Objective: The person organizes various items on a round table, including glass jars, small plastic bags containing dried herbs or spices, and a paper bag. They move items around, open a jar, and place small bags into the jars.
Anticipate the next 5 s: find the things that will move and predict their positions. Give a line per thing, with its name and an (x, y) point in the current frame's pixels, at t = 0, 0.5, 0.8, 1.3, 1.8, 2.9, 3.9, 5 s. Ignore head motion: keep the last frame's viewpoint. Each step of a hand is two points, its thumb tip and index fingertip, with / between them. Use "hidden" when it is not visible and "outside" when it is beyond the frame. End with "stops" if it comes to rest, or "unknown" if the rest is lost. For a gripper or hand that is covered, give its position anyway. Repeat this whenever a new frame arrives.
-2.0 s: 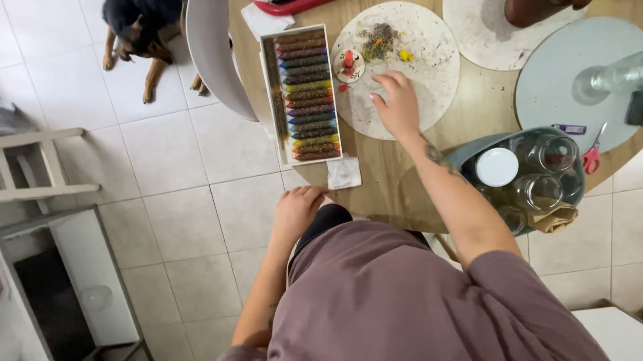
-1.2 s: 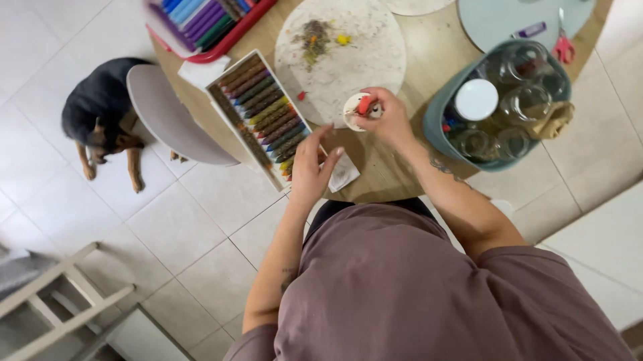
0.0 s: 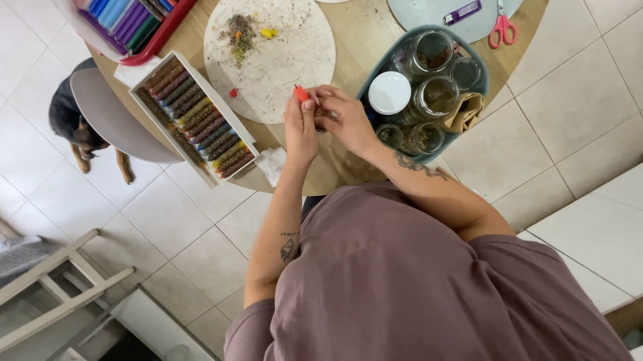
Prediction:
short red candle: (301, 94) (296, 95) (338, 108) (410, 116) hidden hidden (407, 119) (407, 119)
small white ceramic candle holder: (320, 110) (388, 52) (436, 48) (502, 50) (535, 30) (518, 44) (485, 96) (470, 99)
left hand: (307, 98)/(318, 102) (305, 97)/(313, 88) (345, 109)/(337, 102) (416, 121)/(415, 114) (419, 112)/(404, 88) (459, 104)/(455, 82) (463, 131)/(473, 111) (375, 139)/(374, 151)
right hand: (308, 119)/(309, 108) (375, 66)/(374, 44) (424, 57)/(429, 34) (480, 59)/(497, 34) (514, 51)/(540, 14) (528, 46)/(534, 24) (484, 100)/(491, 82) (520, 59)/(507, 75)

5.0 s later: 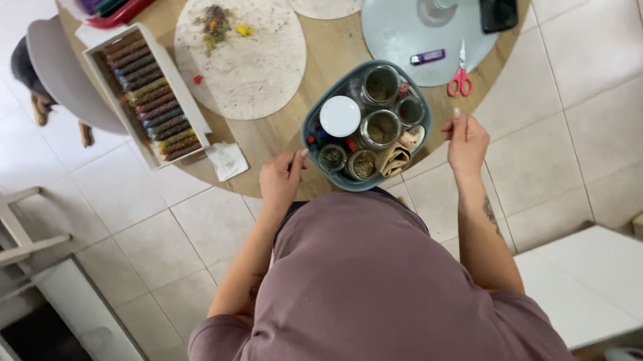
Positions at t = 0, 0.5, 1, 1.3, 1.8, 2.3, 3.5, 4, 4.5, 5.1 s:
small white ceramic candle holder: (412, 137) (411, 141) (382, 161) (390, 168) (350, 194) hidden outside outside outside hidden
blue plastic basket of glass jars: (367, 125) (364, 130) (351, 126) (363, 130) (354, 144) (313, 55) outside outside outside hidden
round white placemat with herb crumbs: (240, 54) (240, 54) (240, 54) (236, 51) (252, 76) (295, 117) (305, 115) stops
white box of herb-coated colored candles: (148, 95) (148, 95) (148, 95) (148, 95) (148, 95) (148, 95) (148, 95) (157, 87) (155, 70) (142, 41)
white paper napkin: (97, 35) (97, 35) (97, 35) (97, 35) (97, 35) (97, 35) (97, 35) (97, 35) (81, 31) (131, 127)
left hand: (308, 154)/(307, 166) (311, 163)/(311, 168) (270, 112)/(276, 109) (262, 108)/(254, 81) (268, 143)/(269, 117) (291, 173)/(301, 159) (87, 127)/(88, 125) (101, 71)/(122, 76) (81, 57)/(87, 38) (117, 129)/(101, 120)
right hand: (458, 111)/(446, 123) (395, 84)/(398, 83) (390, 109)/(393, 107) (399, 114)/(398, 125) (386, 159)/(384, 162) (346, 104)/(345, 96) (186, 73)/(205, 72) (165, 106)/(190, 98) (172, 100)/(169, 100) (156, 63)/(170, 70)

